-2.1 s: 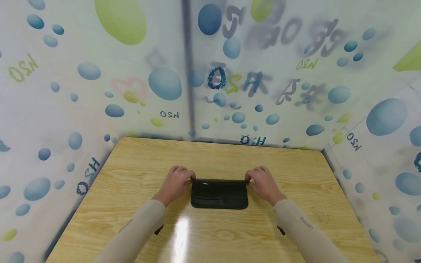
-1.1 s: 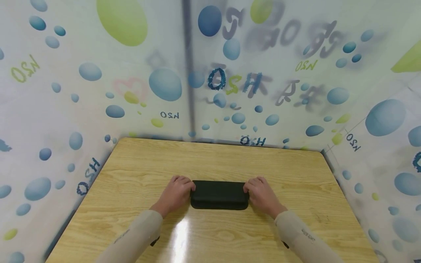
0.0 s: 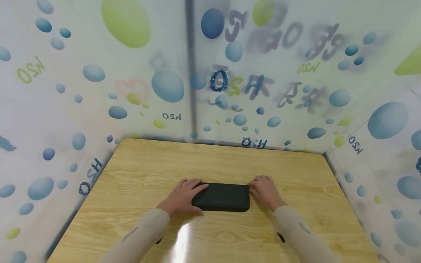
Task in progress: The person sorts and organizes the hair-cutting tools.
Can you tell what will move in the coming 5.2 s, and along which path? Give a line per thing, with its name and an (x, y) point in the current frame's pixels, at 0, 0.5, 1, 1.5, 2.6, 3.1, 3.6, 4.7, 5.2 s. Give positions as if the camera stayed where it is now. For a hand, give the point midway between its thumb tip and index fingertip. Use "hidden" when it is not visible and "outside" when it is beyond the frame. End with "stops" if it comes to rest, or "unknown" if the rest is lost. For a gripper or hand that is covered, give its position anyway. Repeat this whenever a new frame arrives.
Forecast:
right hand: (245, 188) (245, 188) (246, 189) (250, 192) (251, 204) (250, 209) (249, 212) (241, 218) (237, 218)

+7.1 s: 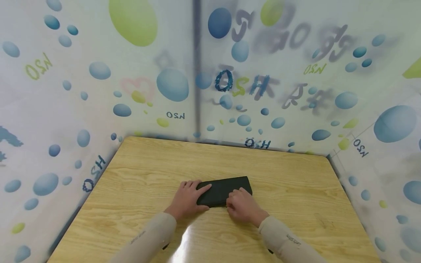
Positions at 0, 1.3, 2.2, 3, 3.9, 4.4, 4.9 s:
right hand: (225, 208) (237, 191) (238, 193) (238, 198) (238, 209) (237, 213) (234, 216)

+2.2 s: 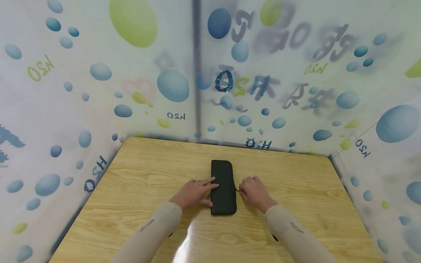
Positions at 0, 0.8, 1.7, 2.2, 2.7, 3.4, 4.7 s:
right hand: (238, 193) (239, 199) (238, 210) (237, 213) (235, 216) (230, 220) (218, 222)

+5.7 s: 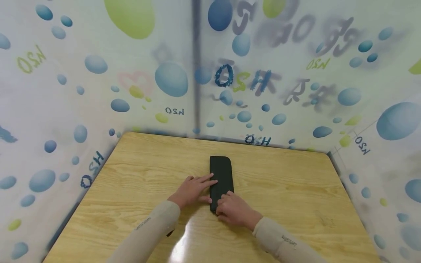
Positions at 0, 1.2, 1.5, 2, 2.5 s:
left hand: (211, 191) (224, 190) (224, 191) (220, 191) (216, 189)
right hand: (214, 217) (264, 190) (268, 188) stops

